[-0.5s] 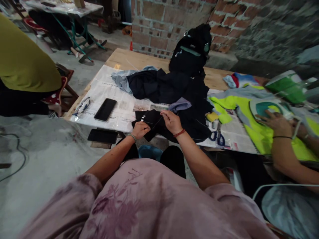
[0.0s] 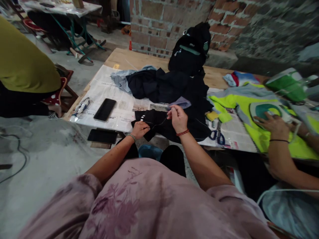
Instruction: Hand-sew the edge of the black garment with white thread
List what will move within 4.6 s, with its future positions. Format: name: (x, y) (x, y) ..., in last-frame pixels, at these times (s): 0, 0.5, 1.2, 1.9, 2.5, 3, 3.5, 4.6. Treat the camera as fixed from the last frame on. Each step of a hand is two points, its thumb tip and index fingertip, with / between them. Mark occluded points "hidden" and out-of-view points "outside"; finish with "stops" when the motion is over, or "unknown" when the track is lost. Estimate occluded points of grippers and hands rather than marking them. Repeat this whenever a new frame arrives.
needle with white thread: (169, 110) (170, 122) (174, 119) (176, 117) (176, 114) (147, 132) (149, 130) (148, 129)
left hand: (150, 128)/(150, 130) (147, 126)/(148, 127) (145, 131)/(147, 133) (145, 126)/(146, 123) (144, 126)/(146, 122) (144, 126)/(147, 123) (145, 127)/(147, 123) (145, 128)/(147, 128)
right hand: (173, 109)/(169, 107) (171, 123)/(170, 121) (176, 121)/(174, 120) (177, 120)/(175, 120) (180, 114)/(176, 113) (149, 133)/(146, 134) stops

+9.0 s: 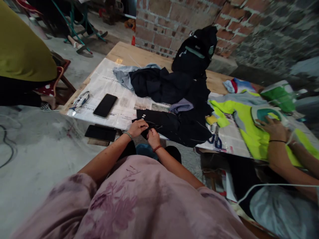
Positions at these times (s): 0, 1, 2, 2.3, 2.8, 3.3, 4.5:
needle with white thread: (150, 128) (149, 131) (166, 121) (151, 121) stops
right hand: (149, 130)/(148, 133) (149, 132)/(148, 134) (169, 122)/(167, 121) (152, 120)/(153, 125) (150, 121)/(149, 122) stops

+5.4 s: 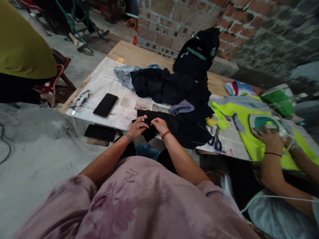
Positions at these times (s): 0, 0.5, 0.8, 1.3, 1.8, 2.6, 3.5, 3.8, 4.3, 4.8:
needle with white thread: (150, 123) (150, 123) (150, 123) (150, 124) (153, 122) (150, 123) (150, 119) (158, 109) (173, 103) (177, 124)
left hand: (145, 127)/(148, 128) (146, 128)/(148, 126) (147, 128)/(149, 127) (147, 127)/(149, 126) (148, 129)/(149, 129) (148, 128)/(150, 127) (148, 128)/(150, 120) (148, 126)/(150, 124) (148, 130)/(150, 123) (145, 125)/(147, 123)
right hand: (152, 122)/(151, 123) (151, 122)/(151, 123) (152, 122)/(152, 123) (151, 122)/(151, 123) (154, 120)/(155, 121) (151, 122)/(152, 122) (154, 116)/(154, 114) (160, 109)/(158, 109) (176, 102)/(174, 100) (180, 126)/(178, 122)

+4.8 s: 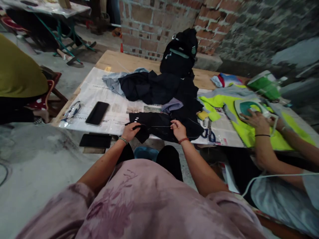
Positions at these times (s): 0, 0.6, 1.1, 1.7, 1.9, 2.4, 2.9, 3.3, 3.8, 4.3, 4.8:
needle with white thread: (170, 123) (175, 135) (177, 133) (158, 130) (160, 131) stops
left hand: (139, 128)/(141, 125) (138, 126)/(139, 124) (135, 124)/(136, 120) (137, 125)/(138, 122) (137, 126)/(138, 122) (143, 126)/(144, 126) (149, 129)/(149, 130) (142, 123)/(143, 124) (144, 126)/(144, 128) (140, 124)/(142, 125) (139, 124)/(141, 125)
right hand: (173, 124)/(171, 121) (176, 140)/(175, 135) (179, 134)/(176, 134) (159, 131)/(159, 131) (161, 131)/(160, 133) stops

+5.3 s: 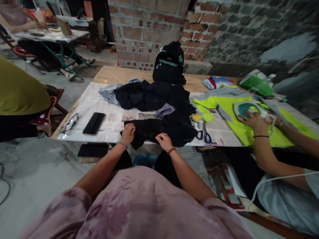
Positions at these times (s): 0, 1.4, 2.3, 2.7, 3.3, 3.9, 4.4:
left hand: (133, 130)/(135, 129) (132, 128)/(134, 129) (134, 131)/(139, 127) (134, 142)/(139, 143) (140, 142)/(141, 141) (143, 144)/(142, 143) (141, 141)/(141, 143)

